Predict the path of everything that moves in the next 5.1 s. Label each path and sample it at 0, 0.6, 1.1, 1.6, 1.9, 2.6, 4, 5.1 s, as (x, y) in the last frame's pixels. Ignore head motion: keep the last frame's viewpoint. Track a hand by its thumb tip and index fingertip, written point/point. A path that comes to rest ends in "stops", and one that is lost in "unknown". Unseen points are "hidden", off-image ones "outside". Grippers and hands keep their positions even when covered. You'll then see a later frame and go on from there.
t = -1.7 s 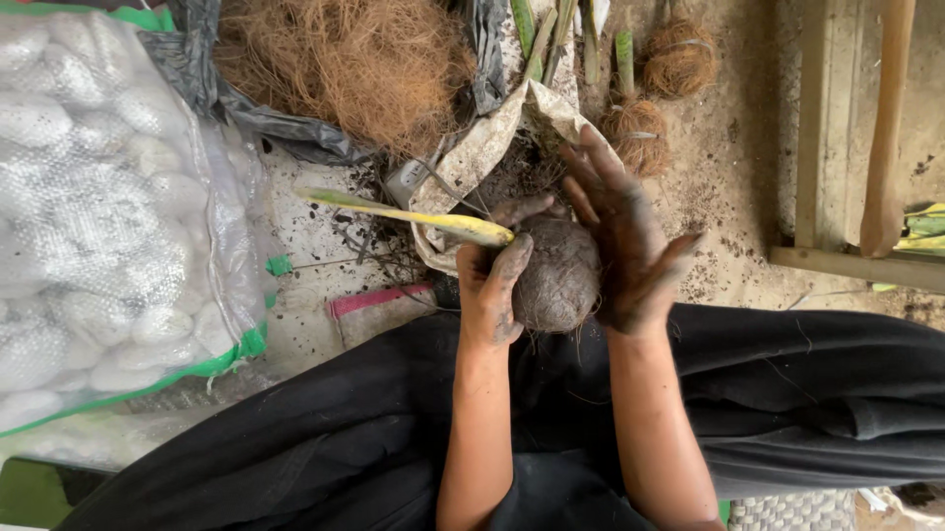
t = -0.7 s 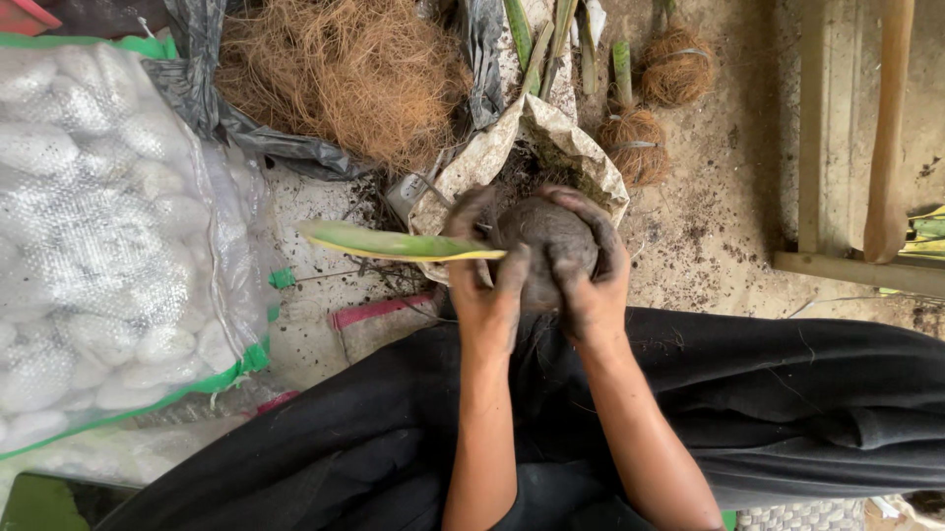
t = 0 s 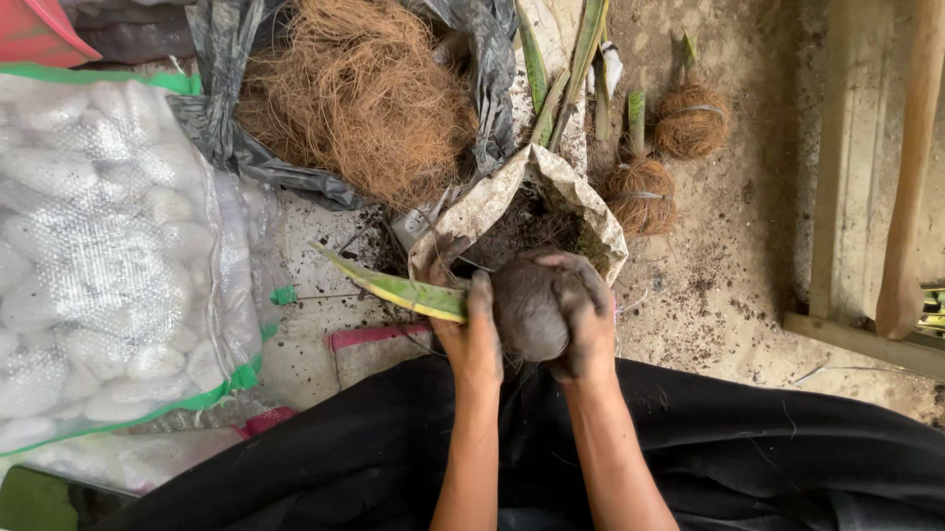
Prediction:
soil ball with snake plant leaf: (530, 305) (532, 308) (521, 303) (515, 298) (513, 293) (513, 305) (521, 304) (524, 305)
left hand: (484, 276)/(466, 246) (504, 275)/(472, 229) (509, 269)/(510, 249) (486, 264)/(489, 247) (471, 259)/(492, 250) (476, 260)/(492, 255) (490, 267)/(496, 242) (498, 262)/(506, 249)
right hand: (561, 292)/(542, 267) (557, 281)/(543, 253) (543, 259)/(519, 249) (551, 262)/(558, 252) (514, 307)/(522, 251) (533, 267)/(527, 241) (542, 272)/(527, 228) (557, 274)/(534, 223)

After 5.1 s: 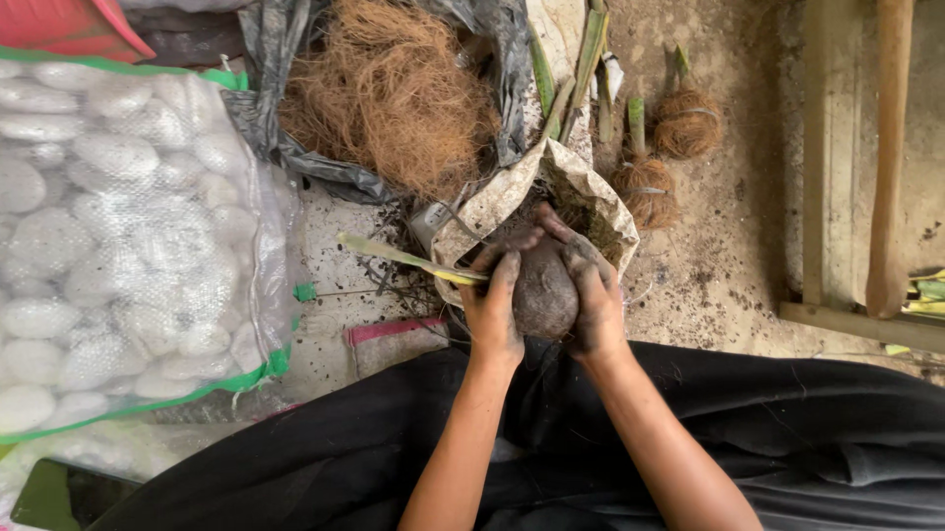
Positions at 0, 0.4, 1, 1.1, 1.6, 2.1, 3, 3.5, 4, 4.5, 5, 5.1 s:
left hand: (516, 252)/(522, 240) (509, 256)/(515, 242) (528, 260)/(535, 238) (532, 259)/(535, 240) (531, 270)/(518, 227) (507, 247)/(502, 231) (512, 258)/(517, 237) (495, 263)/(497, 253) (490, 256)/(523, 247) (503, 259)/(515, 240) (529, 261)/(504, 226) (513, 256)/(494, 229)
right hand: (577, 257)/(547, 216) (567, 260)/(545, 223) (589, 259)/(567, 212) (578, 256)/(548, 219) (547, 292)/(562, 215) (527, 301)/(545, 236) (587, 263)/(548, 223) (588, 300)/(578, 237) (605, 270)/(572, 203) (527, 315)/(541, 252) (562, 282)/(549, 259) (559, 286)/(550, 265)

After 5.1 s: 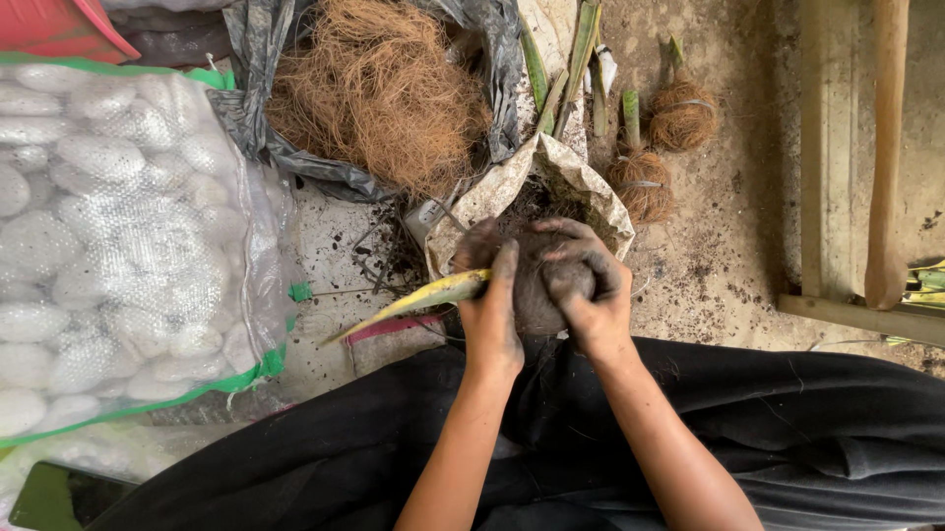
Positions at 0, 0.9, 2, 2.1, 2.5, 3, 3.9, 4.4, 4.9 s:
left hand: (508, 252)/(488, 225) (529, 266)/(530, 241) (499, 255)/(517, 241) (502, 260)/(515, 246) (516, 263)/(517, 239) (546, 271)/(497, 215) (529, 260)/(535, 241) (502, 254)/(505, 232) (501, 253)/(511, 234)
right hand: (554, 281)/(545, 260) (559, 265)/(546, 219) (546, 303)/(542, 243) (561, 275)/(564, 217) (550, 294)/(556, 241) (571, 258)/(550, 241) (574, 263)/(541, 223) (572, 278)/(557, 213) (546, 299)/(555, 213)

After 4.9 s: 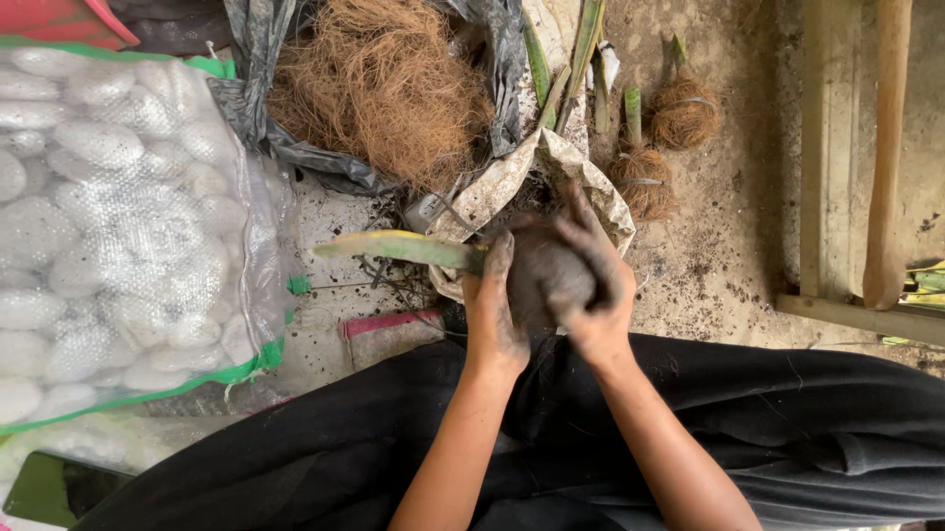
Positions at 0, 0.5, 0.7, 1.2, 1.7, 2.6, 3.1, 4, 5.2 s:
left hand: (502, 249)/(511, 229) (514, 248)/(521, 225) (537, 250)/(525, 215) (501, 251)/(510, 235) (505, 253)/(519, 228) (516, 264)/(520, 244) (529, 260)/(529, 236) (487, 251)/(515, 230) (507, 252)/(518, 236)
right hand: (546, 294)/(557, 209) (571, 265)/(578, 192) (564, 247)/(547, 208) (541, 286)/(551, 212) (578, 267)/(575, 194) (587, 263)/(556, 212) (565, 260)/(534, 225) (531, 306)/(536, 237) (565, 296)/(561, 214)

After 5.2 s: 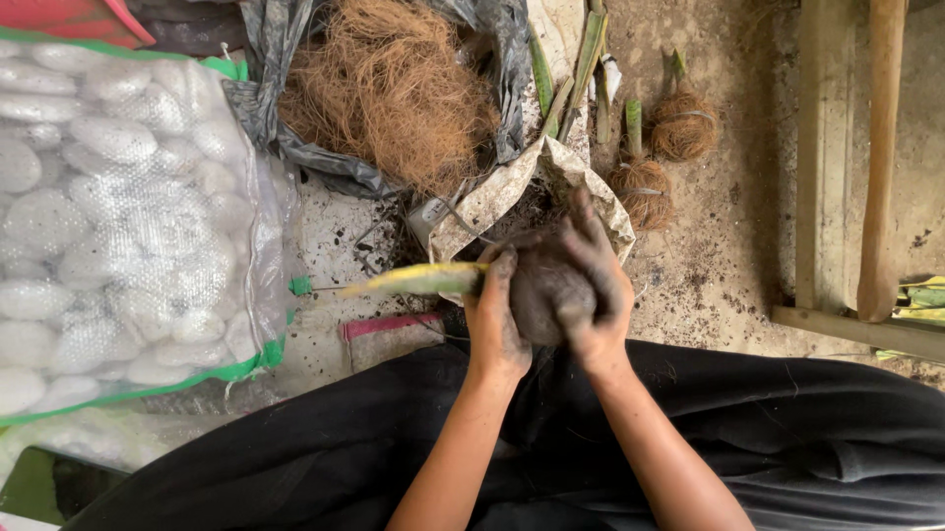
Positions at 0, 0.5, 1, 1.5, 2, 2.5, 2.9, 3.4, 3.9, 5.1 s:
left hand: (508, 258)/(519, 242) (523, 262)/(522, 239) (502, 258)/(511, 241) (509, 265)/(518, 246) (510, 262)/(520, 244) (530, 265)/(533, 243) (520, 265)/(524, 239) (504, 257)/(523, 244) (505, 260)/(513, 249) (528, 263)/(526, 241)
right hand: (566, 300)/(563, 221) (576, 263)/(559, 215) (568, 274)/(541, 233) (560, 293)/(559, 221) (577, 278)/(573, 212) (575, 251)/(543, 226) (583, 253)/(555, 209) (565, 286)/(574, 203) (584, 272)/(566, 204) (584, 276)/(579, 207)

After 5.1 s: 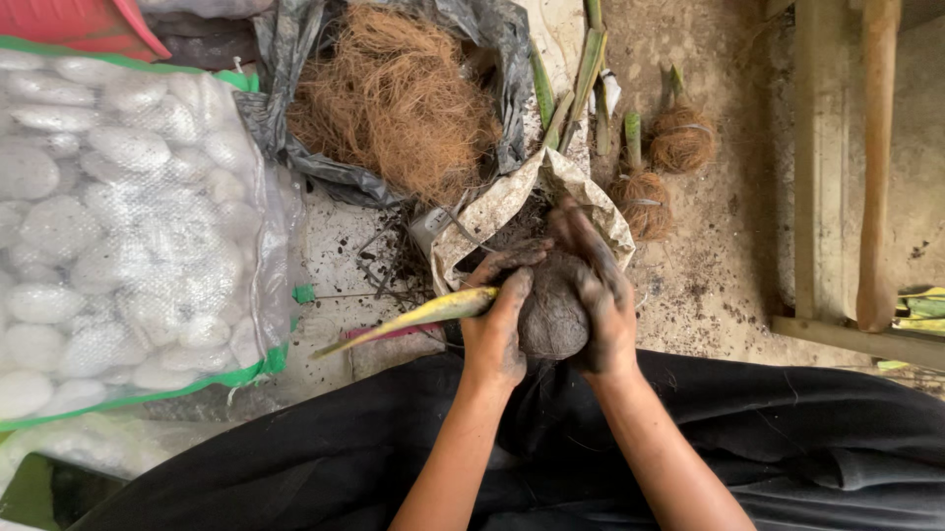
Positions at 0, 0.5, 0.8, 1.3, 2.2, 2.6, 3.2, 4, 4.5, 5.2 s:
right hand: (584, 284)/(579, 217) (579, 277)/(553, 230) (573, 274)/(552, 236) (570, 286)/(556, 223) (584, 285)/(562, 245) (558, 272)/(547, 226) (578, 277)/(570, 221) (596, 295)/(577, 214) (579, 275)/(537, 238) (594, 286)/(596, 206)

